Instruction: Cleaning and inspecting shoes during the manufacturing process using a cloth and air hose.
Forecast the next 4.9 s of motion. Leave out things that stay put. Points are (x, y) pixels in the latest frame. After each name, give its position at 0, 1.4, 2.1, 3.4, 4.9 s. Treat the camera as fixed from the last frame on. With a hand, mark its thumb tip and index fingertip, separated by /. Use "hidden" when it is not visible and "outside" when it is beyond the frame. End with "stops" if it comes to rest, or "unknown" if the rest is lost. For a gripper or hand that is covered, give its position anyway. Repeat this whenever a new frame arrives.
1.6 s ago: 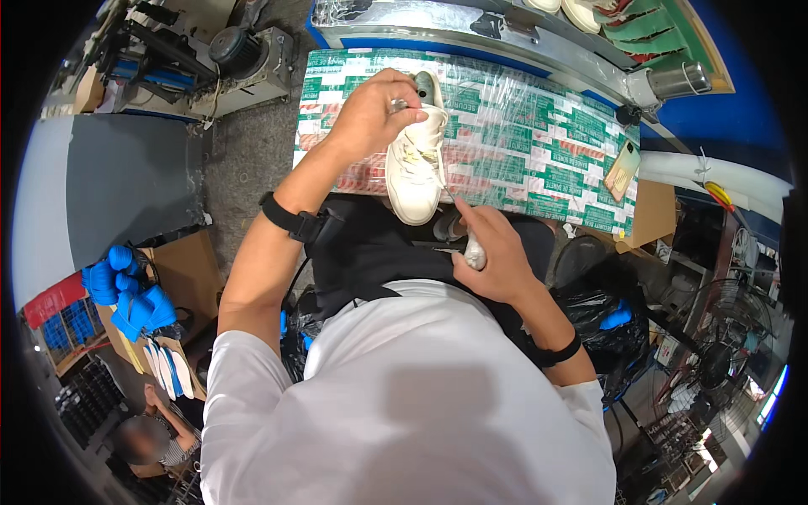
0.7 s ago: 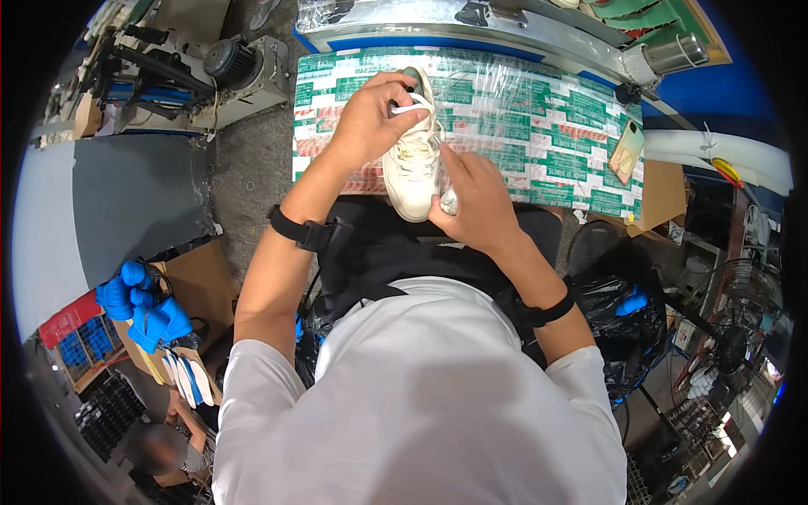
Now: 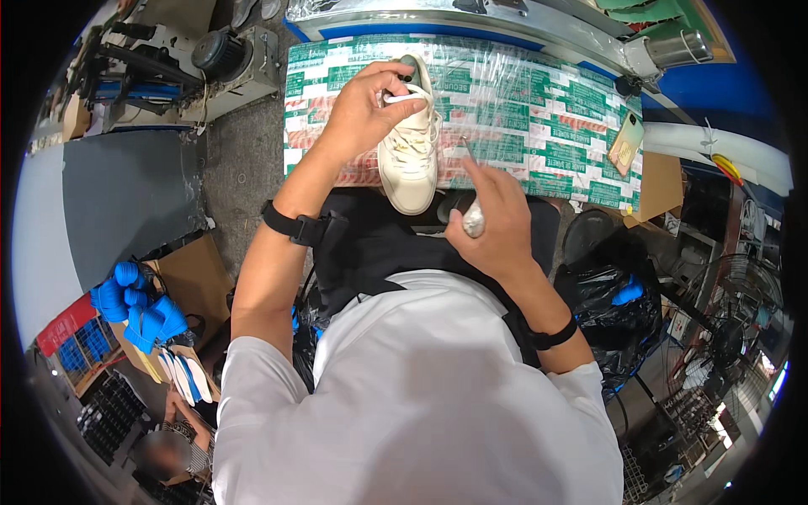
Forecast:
white sneaker: (408, 145) (407, 147) (330, 106) outside hidden
white sneaker: hidden hidden outside hidden (427, 117)
awl-like tool with white wrapped handle: (473, 212) (433, 225) (502, 156) (481, 159) (446, 171)
left hand: (419, 107)/(404, 103) (417, 111)/(401, 105) (331, 105)/(306, 88) outside (408, 109)/(403, 111)
right hand: (452, 216)/(467, 160) (417, 234)/(420, 178) (495, 153)/(507, 125) (478, 160)/(486, 136) (424, 181)/(443, 119)

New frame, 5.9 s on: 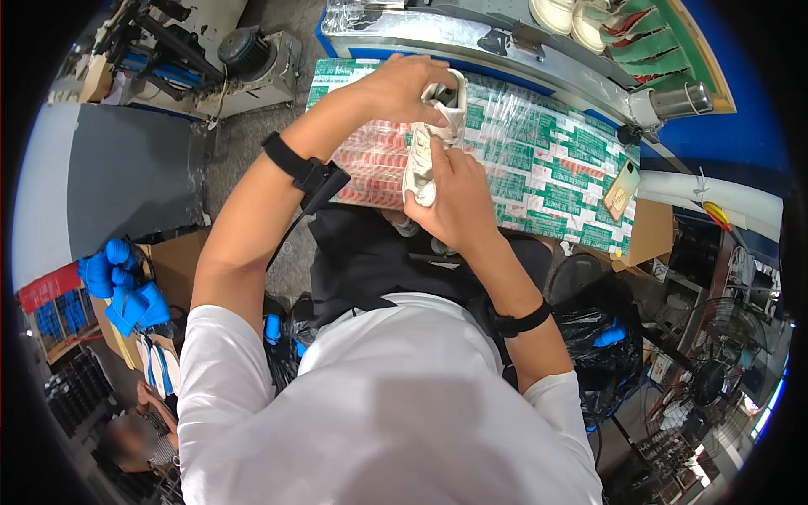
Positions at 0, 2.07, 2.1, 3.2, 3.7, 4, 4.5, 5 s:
white sneaker: (434, 136) (434, 143) (432, 143) outside outside stops
white sneaker: (553, 13) (553, 13) (553, 13) (553, 13) (553, 13) outside outside (443, 150)
awl-like tool with white wrapped handle: (427, 187) (419, 203) (422, 211) (524, 181) stops
left hand: (437, 121)/(455, 83) (446, 124)/(429, 111) (445, 124)/(428, 110) outside outside outside outside (421, 166)/(413, 156)
right hand: (411, 194)/(434, 141) (405, 212)/(426, 159) (404, 219)/(425, 166) (518, 175)/(549, 147) (510, 178)/(543, 148) stops

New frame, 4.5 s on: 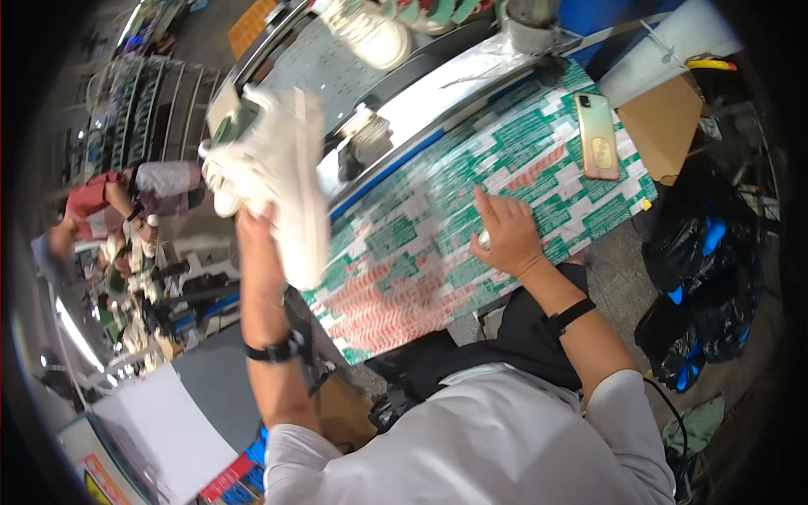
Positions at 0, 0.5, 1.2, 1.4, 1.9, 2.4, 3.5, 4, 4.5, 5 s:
white sneaker: (278, 170) (404, 274) (398, 287) (394, 293) (396, 291) (400, 289) (392, 272) (380, 266) (406, 280) (402, 295)
awl-like tool with white wrapped handle: (485, 235) (487, 239) (394, 367) (433, 331) (437, 313) (446, 315) (405, 323) (399, 325) (441, 328) (435, 337)
left hand: (264, 200)/(263, 182) (401, 297)/(394, 288) (386, 259)/(376, 251) (390, 267)/(375, 258) (395, 253)/(373, 260) (397, 254)/(377, 257) (379, 247)/(363, 257) (365, 246)/(350, 256) (399, 249)/(382, 251) (403, 257)/(376, 270)
right hand: (478, 233)/(477, 186) (470, 244)/(475, 198) (389, 374)/(369, 343) (422, 339)/(406, 302) (433, 317)/(417, 279) (445, 320)/(426, 284) (401, 338)/(401, 299) (401, 337)/(395, 298) (432, 340)/(413, 297) (429, 341)/(401, 309)

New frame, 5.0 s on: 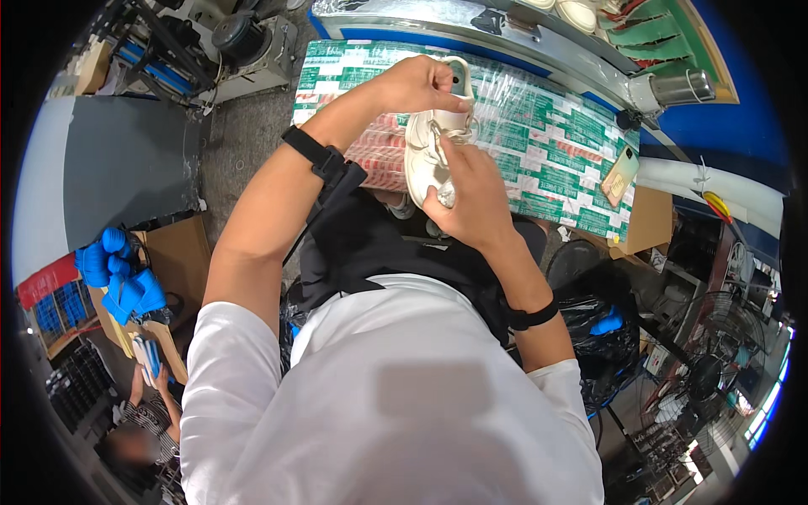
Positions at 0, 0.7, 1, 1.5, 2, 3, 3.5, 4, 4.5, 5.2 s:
white sneaker: (437, 136) (440, 136) (436, 132) (435, 135) (364, 114) outside stops
white sneaker: (539, 4) (539, 4) (539, 4) (539, 4) (539, 4) outside (433, 82) (424, 129) (426, 116) (426, 130)
awl-like tool with white wrapped handle: (446, 191) (457, 182) (431, 197) (488, 207) (438, 186) (490, 167) (499, 162) (459, 183) (403, 193) (461, 208)
left hand: (465, 110)/(431, 100) (468, 112)/(432, 100) (462, 108)/(430, 97) (448, 106)/(429, 101) (379, 101)/(359, 89) outside (428, 97)/(397, 71) (368, 117)/(372, 116) (431, 102)/(420, 88) (435, 96)/(411, 91)
right hand: (431, 192)/(442, 141) (434, 186)/(450, 137) (417, 201)/(428, 150) (463, 218)/(476, 165) (423, 190)/(436, 144) (485, 164)/(497, 143) (491, 159)/(505, 140) (445, 181)/(475, 132) (379, 203)/(384, 157) (447, 206)/(468, 156)

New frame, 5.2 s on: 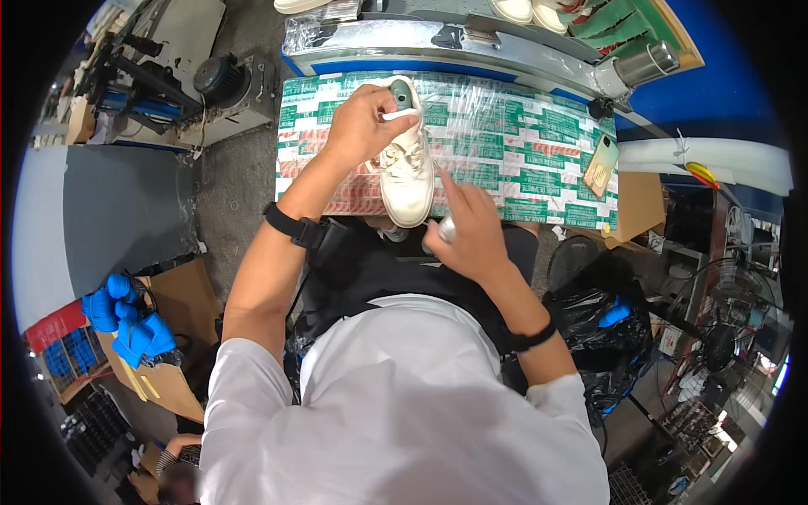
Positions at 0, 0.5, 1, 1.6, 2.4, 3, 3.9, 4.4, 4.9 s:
white sneaker: (404, 154) (402, 151) (404, 152) (372, 149) outside outside stops
white sneaker: (511, 9) (511, 9) (511, 9) (511, 9) (511, 9) outside (408, 138) (401, 154) (406, 150)
awl-like tool with white wrapped handle: (447, 225) (411, 217) (416, 218) (408, 210) (482, 177) (478, 176) (493, 166) (448, 213) (452, 189)
left hand: (411, 120)/(387, 118) (412, 121)/(387, 116) (414, 123)/(390, 116) (349, 137)/(344, 129) outside outside (418, 165)/(397, 116) (380, 107)/(379, 109) (420, 161)/(421, 143)
right hand: (434, 224)/(447, 174) (404, 217)/(411, 164) (399, 220)/(410, 172) (397, 208)/(415, 165) (478, 173)/(487, 150) (474, 173)/(481, 153) (482, 165)/(492, 147) (430, 214)/(430, 188) (436, 194)/(442, 169)

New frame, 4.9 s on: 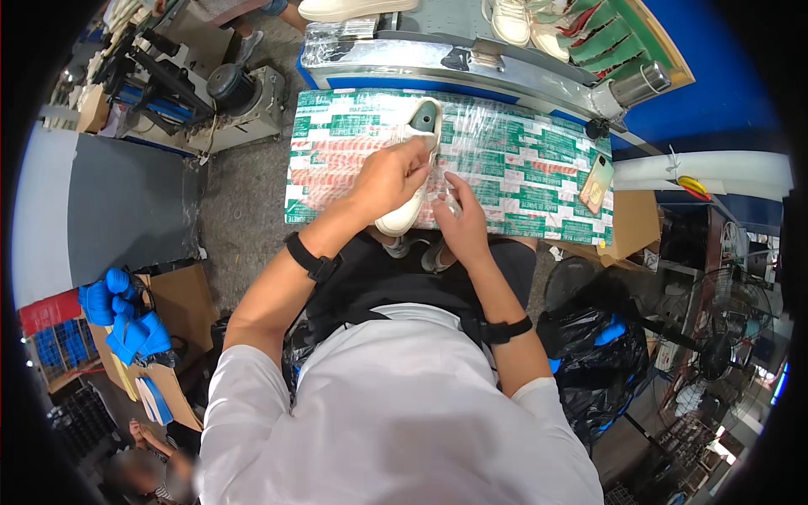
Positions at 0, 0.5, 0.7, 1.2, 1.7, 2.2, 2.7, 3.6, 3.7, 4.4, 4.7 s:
white sneaker: (409, 164) (408, 168) (406, 176) (403, 179) (399, 165) (402, 172) (401, 178) (400, 178) (397, 177) (397, 175) (390, 157)
awl-like tool with white wrapped handle: (452, 202) (459, 223) (479, 196) (417, 216) (403, 207) (366, 261) (430, 211) (435, 242) (433, 246) (426, 235) (446, 208)
left hand: (423, 174)/(424, 157) (423, 166)/(425, 159) (434, 150)/(436, 154) (439, 151)/(455, 118) (422, 144)/(426, 117) (448, 133)/(426, 114) (406, 145)/(428, 121) (413, 145)/(426, 122) (413, 146)/(426, 122) (413, 144)/(425, 124) (368, 136)/(395, 106)
right hand: (437, 206)/(443, 183) (467, 211)/(440, 203) (475, 195)/(457, 172) (406, 216)/(427, 165) (385, 218)/(397, 169) (355, 267)/(348, 216) (413, 212)/(430, 163) (422, 240)/(434, 189) (421, 247)/(434, 194) (407, 243)/(413, 196) (431, 209)/(444, 175)

